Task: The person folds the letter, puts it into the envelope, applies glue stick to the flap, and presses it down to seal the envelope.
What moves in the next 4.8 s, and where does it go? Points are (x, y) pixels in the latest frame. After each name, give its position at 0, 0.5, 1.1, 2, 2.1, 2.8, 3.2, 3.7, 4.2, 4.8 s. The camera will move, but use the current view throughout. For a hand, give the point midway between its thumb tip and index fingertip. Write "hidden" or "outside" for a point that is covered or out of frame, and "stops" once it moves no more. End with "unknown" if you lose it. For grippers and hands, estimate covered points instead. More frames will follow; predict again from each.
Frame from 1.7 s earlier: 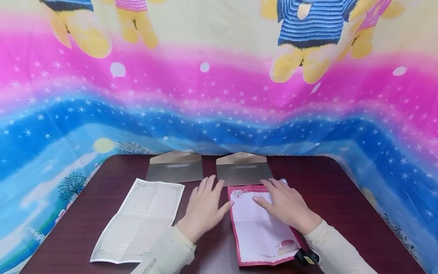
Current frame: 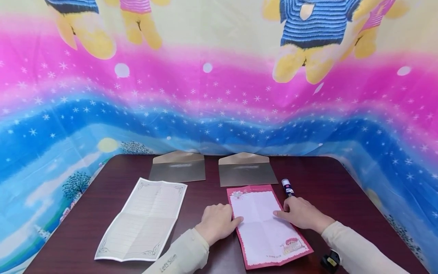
pink-bordered letter paper: (265, 223) (261, 224) (259, 216) (256, 203) (256, 203) (250, 200) (252, 214) (248, 228) (247, 239) (247, 237)
left hand: (237, 224) (237, 227) (233, 220) (233, 198) (232, 198) (225, 197) (221, 200) (219, 207) (232, 221) (235, 227)
right hand: (282, 216) (281, 215) (280, 208) (279, 202) (278, 202) (274, 197) unknown

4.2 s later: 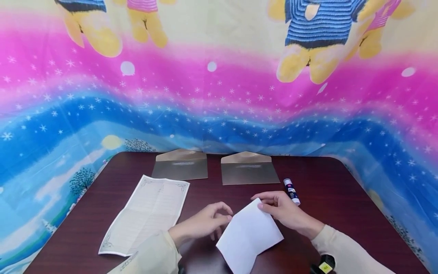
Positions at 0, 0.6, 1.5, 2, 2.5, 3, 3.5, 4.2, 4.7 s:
pink-bordered letter paper: (249, 236) (248, 234) (239, 203) (244, 202) (248, 212) (246, 231) (248, 239) (237, 206) (241, 206)
left hand: (234, 219) (237, 224) (225, 200) (226, 201) (226, 206) (230, 219) (240, 237) (229, 210) (233, 210)
right hand: (257, 203) (254, 194) (254, 202) (261, 201) (263, 199) (254, 210) (249, 208) (253, 198) (251, 210)

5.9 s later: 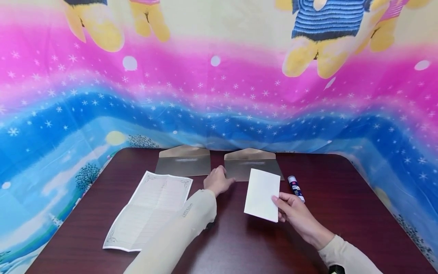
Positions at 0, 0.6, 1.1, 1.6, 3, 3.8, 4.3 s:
gold envelope: (251, 164) (251, 165) (250, 165) (249, 171) (238, 188) (234, 198) (233, 199)
left hand: (233, 177) (231, 176) (229, 174) (228, 177) (226, 176) (225, 174) (222, 172)

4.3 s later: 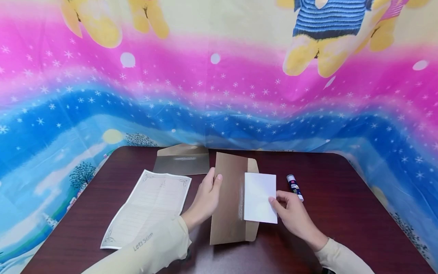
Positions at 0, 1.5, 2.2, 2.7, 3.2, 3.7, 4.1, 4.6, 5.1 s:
pink-bordered letter paper: (260, 198) (254, 199) (252, 204) hidden hidden hidden hidden hidden hidden
gold envelope: (234, 199) (235, 201) (238, 204) (239, 205) (246, 206) (243, 202) (239, 198) (235, 187) (240, 188)
left hand: (222, 171) (223, 175) (227, 183) (227, 185) (237, 199) (236, 201) (231, 197) (227, 190) (225, 191)
right hand: (271, 202) (260, 197) (251, 202) (252, 202) (257, 195) (256, 192) (261, 193) (276, 199) (268, 200)

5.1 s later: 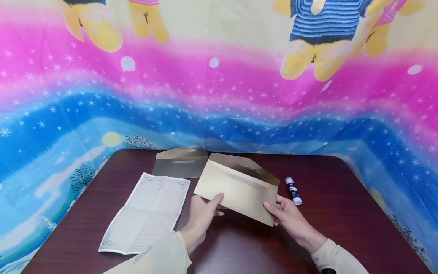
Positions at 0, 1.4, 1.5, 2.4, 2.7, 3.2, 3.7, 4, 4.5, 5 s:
gold envelope: (239, 190) (242, 208) stops
blue and white glue stick: (293, 191) (293, 191) (293, 191) (293, 191) (293, 191) (293, 189) (293, 191) (294, 191) (287, 185) (261, 198)
left hand: (223, 193) (211, 219) (211, 219) (211, 218) (215, 211) (229, 205) (243, 212) (246, 221) (244, 219) (237, 200)
right hand: (266, 202) (276, 216) (276, 216) (276, 215) (278, 209) (290, 191) (298, 195) (299, 196) (291, 187) (268, 198)

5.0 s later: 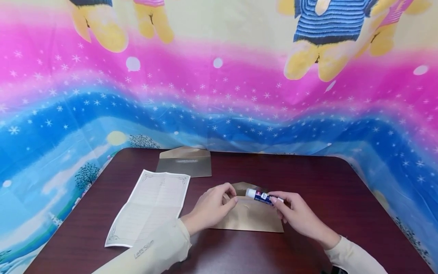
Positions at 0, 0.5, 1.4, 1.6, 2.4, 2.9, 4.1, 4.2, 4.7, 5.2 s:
blue and white glue stick: (264, 198) (250, 212) (246, 230) (246, 230) (241, 230) (246, 226) (242, 225) (242, 229) (242, 234) (244, 234)
left hand: (239, 199) (241, 214) (240, 233) (240, 233) (233, 236) (239, 229) (237, 231) (236, 233) (237, 244) (238, 236)
right hand: (271, 198) (254, 212) (242, 238) (241, 238) (236, 238) (240, 233) (239, 232) (240, 235) (240, 244) (243, 243)

